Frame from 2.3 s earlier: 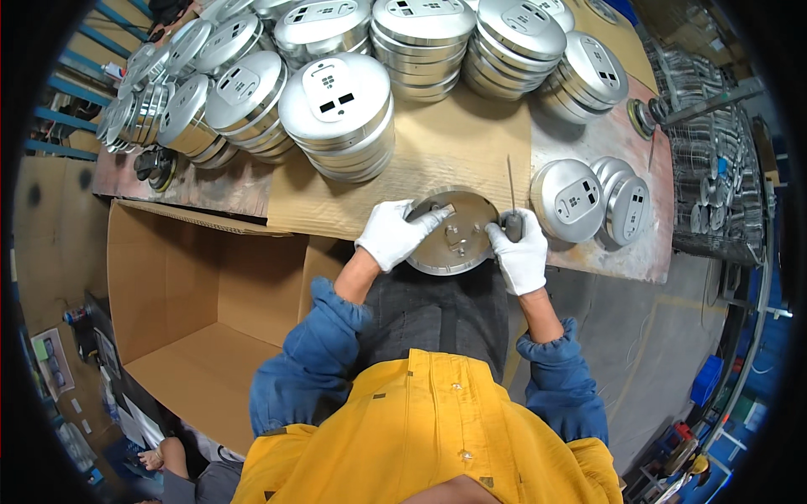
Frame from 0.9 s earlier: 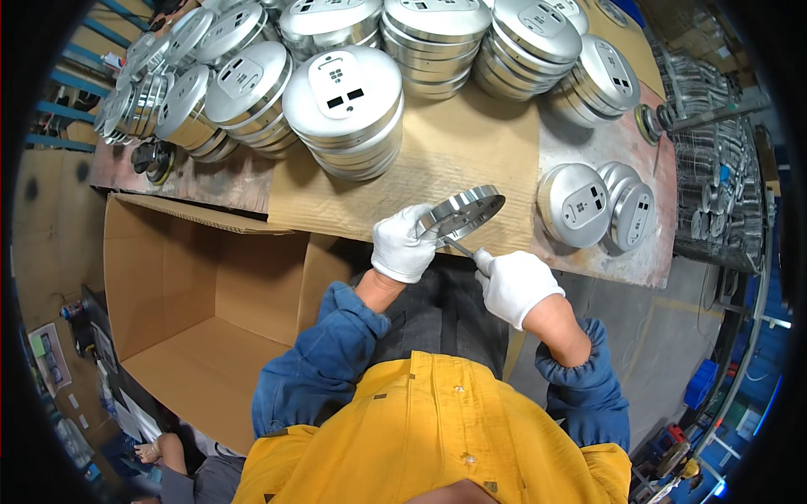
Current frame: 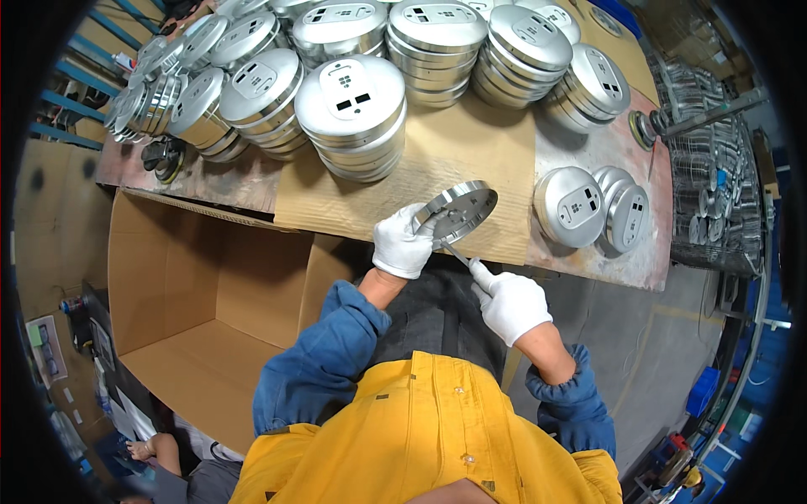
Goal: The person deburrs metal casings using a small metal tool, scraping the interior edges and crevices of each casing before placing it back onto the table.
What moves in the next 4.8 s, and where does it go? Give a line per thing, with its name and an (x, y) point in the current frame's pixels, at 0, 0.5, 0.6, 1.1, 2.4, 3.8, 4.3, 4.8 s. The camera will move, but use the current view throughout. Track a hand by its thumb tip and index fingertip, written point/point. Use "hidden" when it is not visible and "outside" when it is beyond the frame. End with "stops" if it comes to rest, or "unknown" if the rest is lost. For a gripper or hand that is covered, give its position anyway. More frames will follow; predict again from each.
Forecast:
small metal file: (469, 263) (467, 255) (468, 255) (466, 264) (464, 262) (459, 259) (457, 259) (535, 231)
round silver metal casing: (455, 213) (460, 215) (457, 213) (437, 204) (451, 215) (450, 217) (448, 208) (476, 224)
left hand: (434, 215)/(427, 206) (441, 219)/(430, 210) (440, 217)/(429, 207) (419, 202)/(410, 201) (434, 217)/(426, 207) (435, 218)/(424, 210) (430, 212)/(420, 211) (456, 225)/(452, 220)
right hand: (480, 288)/(475, 265) (480, 271)/(480, 266) (480, 269)/(479, 265) (466, 287)/(475, 255) (473, 287)/(474, 263) (471, 281)/(467, 262) (471, 298)/(463, 261) (500, 250)/(534, 225)

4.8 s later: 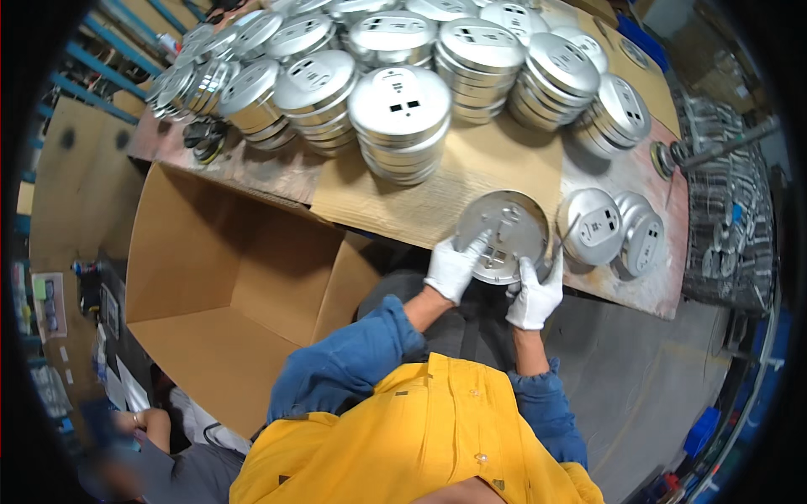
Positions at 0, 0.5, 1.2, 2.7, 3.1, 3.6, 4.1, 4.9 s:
small metal file: (556, 247) (555, 247) (492, 272) (546, 272) (541, 270) (538, 278) (571, 241) (570, 247)
round silver metal casing: (502, 236) (476, 218) (483, 232) (495, 182) (482, 168) (489, 175) (505, 228) (513, 243)
left hand: (484, 234)/(480, 231) (463, 210)/(461, 207) (469, 228)/(459, 225) (478, 190)/(485, 171) (499, 197)/(517, 191) (484, 193)/(512, 180) (503, 266)/(525, 264) (453, 215)/(453, 208)
right hand: (522, 262)/(555, 242) (537, 260)/(560, 232) (500, 297)/(501, 275) (530, 295)/(548, 277) (528, 296)/(547, 280) (520, 284)/(529, 281) (535, 245)/(538, 252) (531, 256)/(549, 261)

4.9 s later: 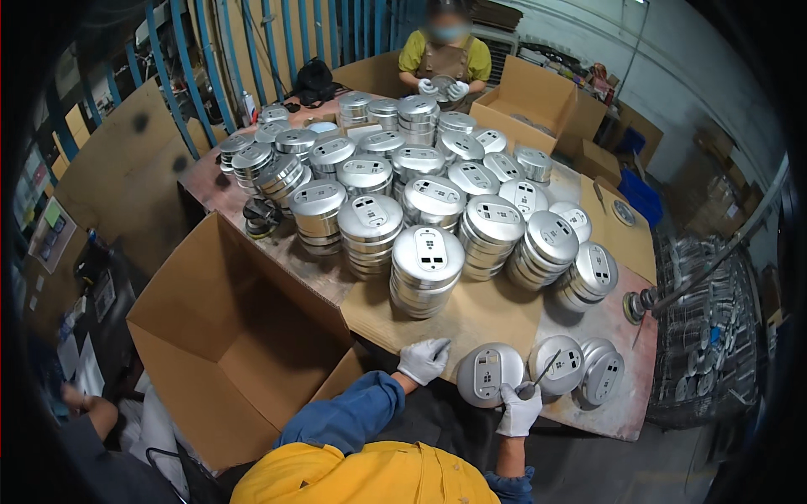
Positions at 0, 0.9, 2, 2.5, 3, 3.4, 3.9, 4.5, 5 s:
small metal file: (537, 379) (652, 352) (573, 350) (563, 404) (600, 407) (608, 381) (597, 390) (565, 369) (566, 391)
round silver metal casing: (490, 374) (648, 331) (491, 311) (496, 303) (503, 310) stops
round silver metal casing: (557, 363) (557, 363) (557, 363) (557, 363) (557, 363) (557, 363) (557, 363) (554, 359) (543, 381)
left hand: (446, 347)/(447, 342) (433, 350)/(439, 345) (480, 314)/(468, 293) (487, 330)/(493, 292) (534, 325)/(537, 298) (542, 333)/(539, 308) (531, 326)/(525, 307) (529, 336)/(527, 318) (503, 358)/(499, 342)
right hand: (504, 385)/(518, 390) (657, 336)/(664, 333) (550, 359)/(561, 348) (557, 402)/(559, 405) (594, 399)/(588, 404) (596, 376)/(596, 382) (585, 385)/(587, 393) (555, 377)/(556, 379) (559, 386)/(561, 388)

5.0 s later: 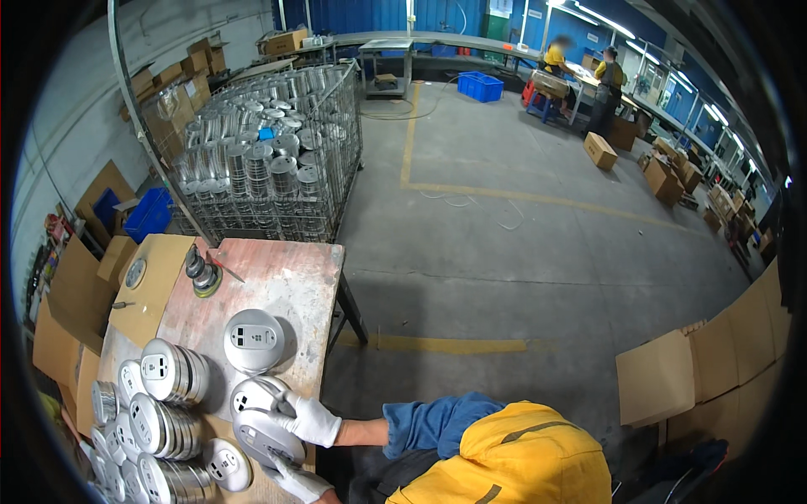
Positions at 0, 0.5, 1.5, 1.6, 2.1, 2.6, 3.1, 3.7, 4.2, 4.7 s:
small metal file: (275, 397) outside hidden hidden (252, 451) stops
round silver metal casing: (269, 437) (307, 470) (272, 497) (272, 498) (265, 496) (266, 498) hidden hidden hidden hidden
left hand: (271, 457)/(261, 453) outside/(282, 487) outside/(254, 498) outside/(254, 499) outside outside unknown
right hand: (269, 415)/(274, 400) outside/(292, 499) outside outside (266, 458)/(268, 451) stops

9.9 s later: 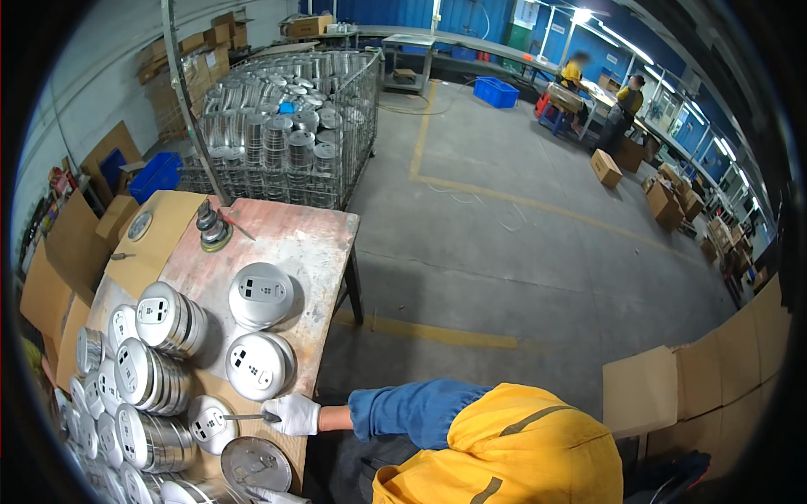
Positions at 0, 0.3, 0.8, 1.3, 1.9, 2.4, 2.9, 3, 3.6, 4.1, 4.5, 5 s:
small metal file: (255, 416) (253, 418) (253, 415) (252, 418) (311, 435) (311, 439) (312, 459) (311, 460) (300, 467) (313, 465) (304, 452) (304, 466)
round silver metal casing: (256, 467) (257, 469) (258, 466) (257, 467) (265, 459) (267, 462) (272, 464) (272, 464) (274, 465) (270, 463) (274, 460) (278, 463)
left hand: (251, 485)/(243, 484) (258, 488)/(243, 485) (258, 487)/(248, 485) (255, 485)/(244, 485) (256, 479)/(270, 478) (262, 481)/(265, 481) (270, 484)/(271, 483) (270, 483)/(271, 482) (275, 482)/(275, 482) (270, 481)/(276, 483) (276, 480)/(280, 483) (284, 481)/(281, 483)
right hand: (269, 421)/(267, 414) (268, 422)/(266, 416) (269, 418)/(270, 414) (274, 431)/(270, 420) (325, 439)/(317, 428) (331, 439)/(314, 432) (328, 457)/(313, 450) (328, 458)/(313, 451) (311, 461)/(307, 455) (339, 461)/(311, 455) (322, 449)/(306, 446) (318, 459)/(308, 456)

